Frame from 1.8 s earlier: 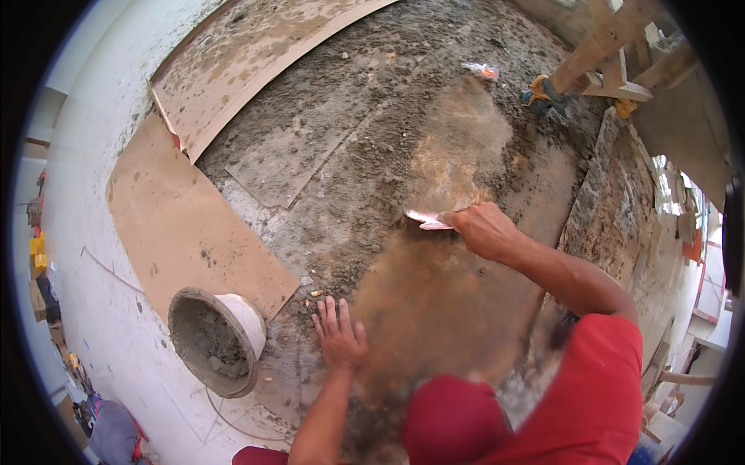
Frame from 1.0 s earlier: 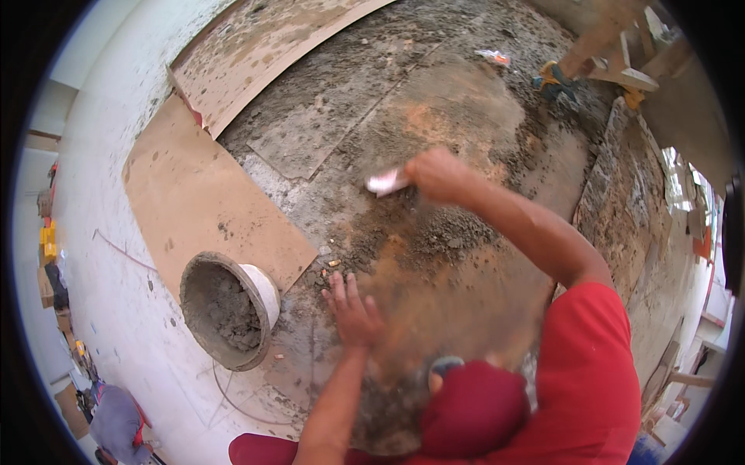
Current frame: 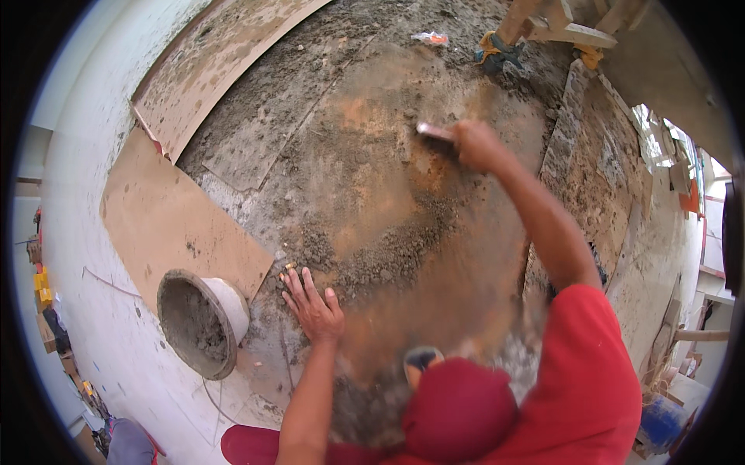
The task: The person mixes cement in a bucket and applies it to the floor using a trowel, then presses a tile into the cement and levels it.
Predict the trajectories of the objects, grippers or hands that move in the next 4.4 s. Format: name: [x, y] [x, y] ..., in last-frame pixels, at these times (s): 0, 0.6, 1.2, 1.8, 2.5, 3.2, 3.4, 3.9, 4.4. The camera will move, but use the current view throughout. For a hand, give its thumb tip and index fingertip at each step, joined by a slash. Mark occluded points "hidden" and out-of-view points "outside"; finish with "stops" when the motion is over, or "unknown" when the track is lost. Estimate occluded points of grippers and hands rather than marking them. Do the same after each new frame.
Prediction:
pink plastic scraper: [438, 136] [508, 235] [342, 245] [203, 279] [285, 263] [303, 355] [311, 340] [346, 339] [305, 371]
left hand: [327, 290]/[303, 269] [310, 268]/[293, 245] [298, 256]/[295, 233] [153, 318]/[156, 278] [295, 373]/[287, 367] [348, 403]/[304, 392] [355, 402]/[313, 390] [331, 367]/[299, 358] [284, 377]/[254, 356]
right hand: [459, 149]/[452, 139] [510, 231]/[508, 213] [346, 257]/[336, 236] [216, 303]/[189, 262] [306, 258]/[312, 257] [307, 371]/[314, 365] [326, 340]/[327, 332] [350, 341]/[358, 328] [306, 376]/[304, 364]

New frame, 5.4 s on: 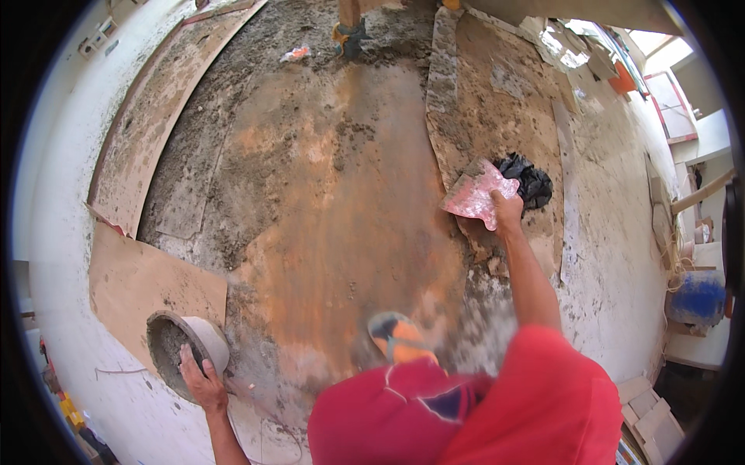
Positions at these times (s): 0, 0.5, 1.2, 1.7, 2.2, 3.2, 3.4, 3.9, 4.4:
pink plastic scraper: [478, 194] [405, 129] [389, 58] [417, 53] [413, 63] [258, 235] [183, 297] [159, 342] [361, 197]
left hand: [205, 361]/[187, 346] [225, 329]/[191, 316] [347, 166]/[333, 143] [350, 170]/[336, 146] [351, 169]/[336, 146] [167, 393]/[172, 374] [148, 375]/[156, 348] [150, 351]/[148, 334] [180, 342]/[162, 339]
right hand: [489, 190]/[492, 185] [415, 129]/[420, 127] [404, 55]/[406, 58] [410, 46]/[416, 51] [411, 49]/[416, 53] [254, 229]/[247, 225] [176, 302]/[175, 300] [167, 346]/[153, 333] [376, 185]/[380, 179]

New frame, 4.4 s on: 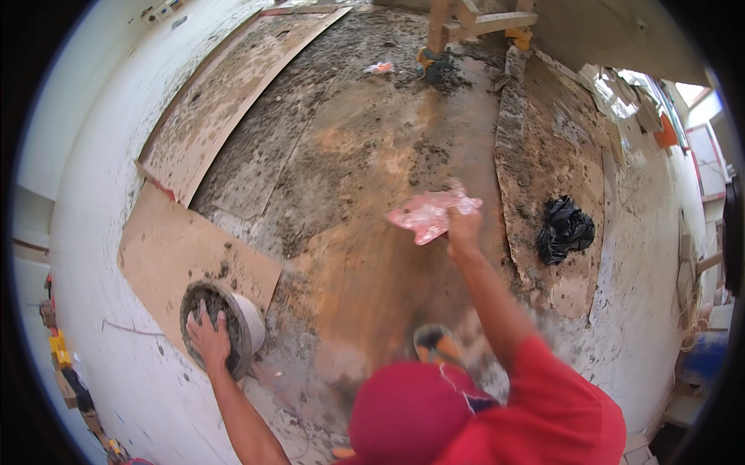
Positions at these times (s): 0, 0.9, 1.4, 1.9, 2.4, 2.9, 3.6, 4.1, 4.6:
pink plastic scraper: [431, 214] [473, 84] [484, 64] [487, 69] [490, 96] [430, 186] [212, 304] [311, 242] [454, 170]
left hand: [218, 314]/[198, 307] [422, 158]/[414, 139] [420, 169]/[412, 147] [422, 167]/[413, 146] [424, 160]/[415, 141] [390, 231]/[389, 224] [180, 325]/[189, 297] [259, 300]/[240, 288] [321, 328]/[316, 329]
right hand: [447, 205]/[450, 200] [487, 84]/[489, 88] [493, 61]/[500, 69] [493, 64]/[502, 69] [501, 94]/[504, 94] [445, 168]/[446, 166] [218, 305]/[214, 297] [324, 249]/[321, 232] [454, 141]/[457, 124]

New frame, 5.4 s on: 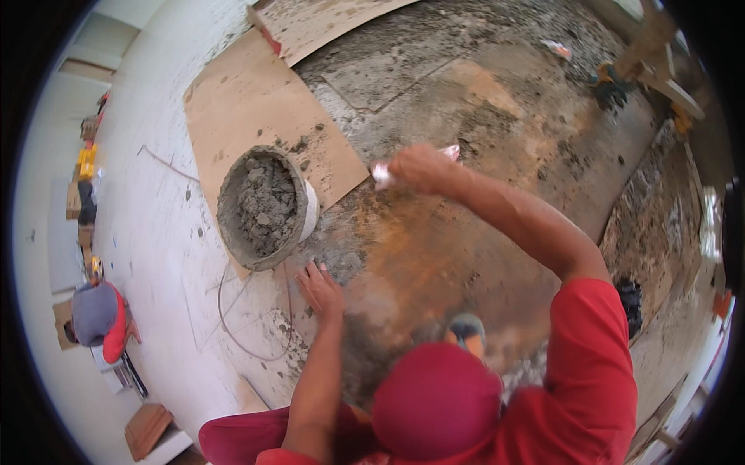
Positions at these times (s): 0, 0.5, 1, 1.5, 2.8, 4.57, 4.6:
pink plastic scraper: [402, 172] [392, 271] [374, 294] [376, 355] [512, 447] outside outside
left hand: [322, 266]/[311, 258] [313, 254]/[319, 235] [320, 250]/[329, 231] [332, 245]/[337, 230] [316, 300]/[338, 290] [468, 367]/[491, 347] [470, 360]/[492, 341]
right hand: [401, 178]/[407, 175] [412, 285]/[402, 281] [373, 307]/[391, 304] [357, 359]/[385, 352] [520, 451]/[527, 450] outside outside

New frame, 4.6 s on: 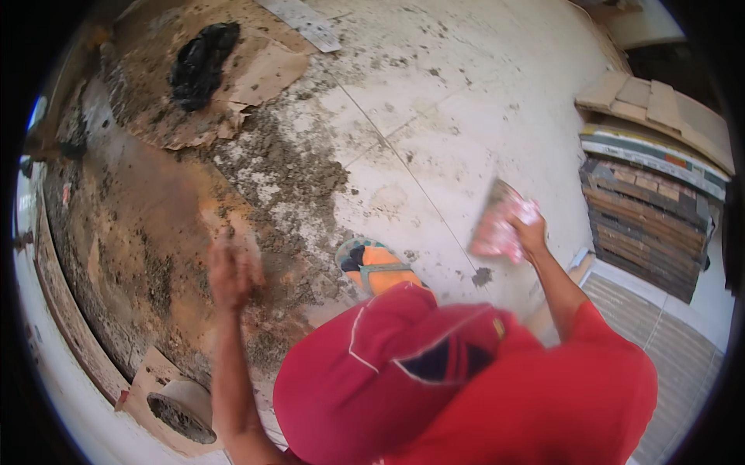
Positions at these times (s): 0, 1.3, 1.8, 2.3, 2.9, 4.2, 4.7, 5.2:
pink plastic scraper: [502, 223] [519, 254] [521, 130] [341, 126] [520, 71] [271, 183] [386, 143] [311, 197]
left hand: [245, 253]/[226, 231] [230, 257]/[190, 235] [228, 277]/[194, 250] [231, 281]/[197, 252] [226, 286]/[195, 258] [225, 252]/[203, 243] [260, 216]/[238, 211] [277, 202]/[263, 190]
right hand: [505, 214]/[508, 203] [528, 249]/[533, 247] [529, 122]/[535, 119] [337, 114]/[327, 103] [526, 65]/[529, 62] [267, 178]/[273, 171] [385, 123]/[381, 104] [299, 191]/[296, 183]

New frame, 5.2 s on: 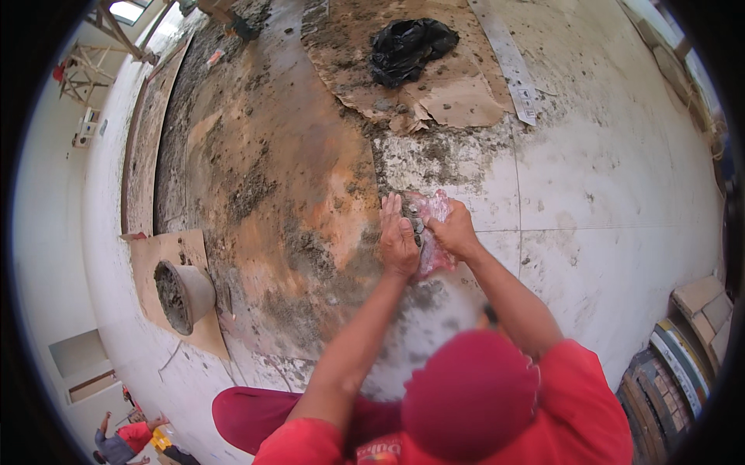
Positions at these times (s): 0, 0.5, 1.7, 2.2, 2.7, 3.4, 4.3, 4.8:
pink plastic scraper: [432, 232] [363, 233] [423, 239] [427, 245] [443, 248] [422, 246] [308, 234] [308, 234]
left hand: [406, 219]/[399, 198] [354, 203]/[335, 181] [173, 298]/[171, 299] [197, 305]/[191, 309] [183, 306]/[185, 309] [192, 301]/[197, 307] [168, 339]/[166, 343] [317, 430]/[314, 406]
right hand: [427, 220]/[428, 211] [371, 204]/[369, 192] [437, 212]/[433, 184] [441, 213]/[439, 180] [451, 218]/[452, 191] [429, 201]/[437, 180] [294, 172]/[294, 166] [180, 258]/[187, 251]

